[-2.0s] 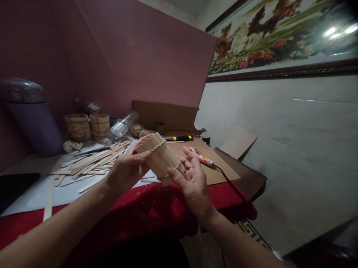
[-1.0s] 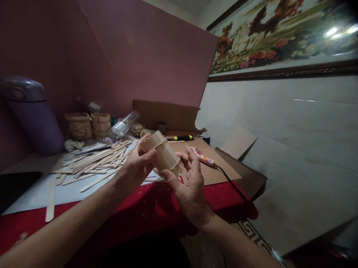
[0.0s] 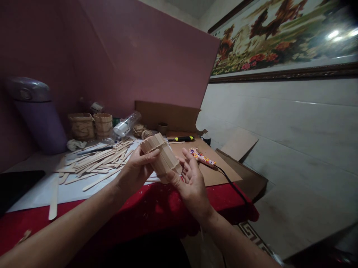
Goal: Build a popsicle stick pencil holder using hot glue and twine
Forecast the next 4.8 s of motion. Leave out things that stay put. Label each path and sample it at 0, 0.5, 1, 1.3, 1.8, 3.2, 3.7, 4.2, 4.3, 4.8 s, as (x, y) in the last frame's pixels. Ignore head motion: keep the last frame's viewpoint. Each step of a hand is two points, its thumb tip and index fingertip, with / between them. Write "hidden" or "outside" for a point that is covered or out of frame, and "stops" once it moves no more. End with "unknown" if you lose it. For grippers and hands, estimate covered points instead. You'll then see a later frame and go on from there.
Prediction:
popsicle stick holder with twine bands: (162, 157) (164, 153) (165, 155) (163, 154) (162, 155) (146, 135) (161, 138) (164, 138) (164, 138) (165, 135)
left hand: (161, 150)/(160, 140) (163, 150)/(160, 138) (161, 153)/(163, 141) (163, 152)/(164, 141) (162, 153)/(163, 138) (155, 140)/(142, 128) (166, 145)/(158, 135) (158, 151)/(154, 140) (158, 148)/(153, 137) (171, 132)/(165, 125)
right hand: (167, 171)/(181, 148) (163, 173)/(185, 145) (168, 172)/(187, 147) (163, 172)/(186, 143) (164, 170)/(183, 146) (190, 132)/(189, 138) (189, 132)/(187, 139) stops

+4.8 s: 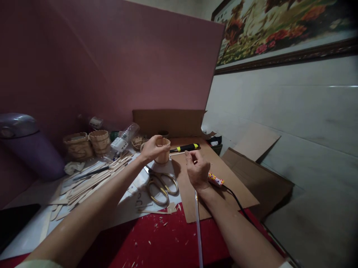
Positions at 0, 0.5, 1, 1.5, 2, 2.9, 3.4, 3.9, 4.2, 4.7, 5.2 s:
left hand: (170, 146)/(164, 137) (168, 152)/(165, 138) (175, 146)/(177, 147) (173, 145)/(172, 145) (160, 129)/(160, 127) (165, 164)/(157, 144) (159, 164)/(156, 143) (163, 165)/(156, 141) (153, 160)/(149, 145) (165, 160)/(153, 145) (168, 161)/(158, 144)
right hand: (186, 150)/(186, 157) (185, 151)/(184, 158) (184, 152)/(184, 159) (183, 153)/(183, 159) (183, 153)/(183, 159) (183, 154)/(182, 160) (183, 154)/(182, 160) (182, 154)/(182, 162) (181, 155)/(183, 161) (182, 155)/(182, 163) (180, 157)/(181, 165)

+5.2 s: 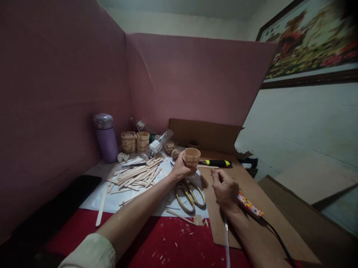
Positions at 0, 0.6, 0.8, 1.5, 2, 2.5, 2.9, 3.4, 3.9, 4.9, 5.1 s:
popsicle stick holder with twine bands: (191, 161) (188, 159) (190, 160) (191, 160) (190, 159) (188, 157) (176, 140) (148, 147) (157, 153) (171, 164) (172, 164)
gold-handled scissors: (189, 191) (189, 191) (189, 191) (189, 191) (189, 191) (189, 191) (185, 185) (185, 179) (193, 180) stops
left hand: (198, 170)/(190, 151) (195, 168)/(185, 153) (195, 170)/(185, 155) (195, 171)/(187, 156) (194, 170)/(187, 158) (194, 168)/(186, 156) (187, 150)/(175, 140) (162, 152)/(151, 146) (168, 163)/(155, 154) (179, 174)/(172, 159) (177, 174)/(170, 159)
right hand: (212, 168)/(211, 177) (212, 169)/(212, 178) (212, 169)/(212, 178) (211, 169)/(211, 178) (213, 168)/(210, 177) (210, 169)/(207, 177) (188, 196)/(191, 191) (192, 190)/(193, 182) (196, 187)/(197, 187) (191, 183)/(191, 183) (190, 184)/(191, 185)

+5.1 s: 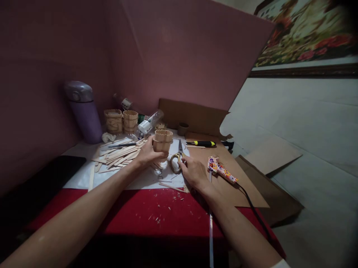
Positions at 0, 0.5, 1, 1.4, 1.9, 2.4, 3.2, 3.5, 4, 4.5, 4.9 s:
small twine bow: hidden hidden hidden (119, 198) (119, 198) (119, 198) (147, 179) (156, 173) (172, 173) (161, 166) (162, 175)
left hand: (168, 153)/(161, 139) (171, 149)/(164, 142) (169, 150)/(159, 137) (164, 149)/(156, 135) (143, 133)/(145, 137) (145, 133)/(144, 140) (121, 187)/(119, 191) (160, 175)/(160, 176) (171, 181)/(172, 182) (161, 170)/(161, 173) (160, 177)/(159, 180)
right hand: (180, 162)/(180, 163) (178, 161)/(178, 162) (180, 160)/(179, 162) (180, 161)/(178, 162) (169, 164)/(169, 167) (174, 159)/(176, 163) (188, 144)/(189, 148) (188, 144)/(188, 148) (186, 146)/(186, 150) (185, 147)/(186, 151) (190, 144)/(190, 148)

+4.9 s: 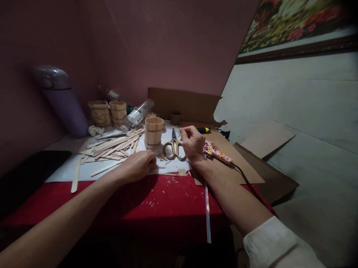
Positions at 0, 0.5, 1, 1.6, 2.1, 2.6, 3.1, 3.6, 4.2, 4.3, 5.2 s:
small twine bow: (157, 165) (160, 163) (164, 162) (158, 155) (157, 125) (153, 128) (155, 127) (155, 126) (156, 127) (155, 127) (154, 131)
left hand: (152, 164)/(152, 168) (157, 166)/(155, 170) (158, 164)/(158, 169) (153, 150)/(154, 158) (153, 124)/(157, 126) (150, 126)/(152, 131) (152, 127)/(155, 131) (155, 127)/(158, 130) (153, 127)/(155, 130) (152, 126)/(154, 130) (152, 127)/(151, 131)
right hand: (181, 128)/(182, 133) (213, 113)/(210, 121) (191, 123)/(191, 129) (180, 130)/(183, 135) (178, 132)/(179, 141) (177, 133)/(177, 141) (175, 134)/(175, 141) (163, 137)/(154, 124) (169, 138)/(156, 122) (171, 138)/(157, 123) (164, 145)/(154, 141)

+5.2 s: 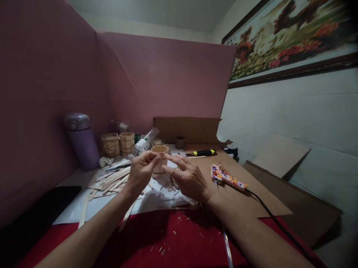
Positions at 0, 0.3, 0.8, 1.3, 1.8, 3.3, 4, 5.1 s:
popsicle stick holder with twine bands: (160, 159) (160, 159) (160, 159) (160, 159) (160, 159) (162, 166) (163, 176) (159, 178)
small twine bow: (162, 158) (168, 163) (152, 156) hidden hidden hidden hidden hidden
left hand: (160, 156)/(159, 161) (165, 161)/(166, 164) (152, 154)/(151, 161) (174, 180)/(175, 181) (157, 159)/(147, 149) (163, 166)/(167, 158) (165, 168)/(172, 167) (167, 161)/(172, 161)
right hand: (173, 173)/(162, 170) (168, 179)/(160, 177) (172, 172)/(167, 171) (183, 157)/(187, 163) (185, 156)/(186, 168) (163, 187)/(174, 147) (166, 204)/(168, 151) (168, 195)/(168, 151)

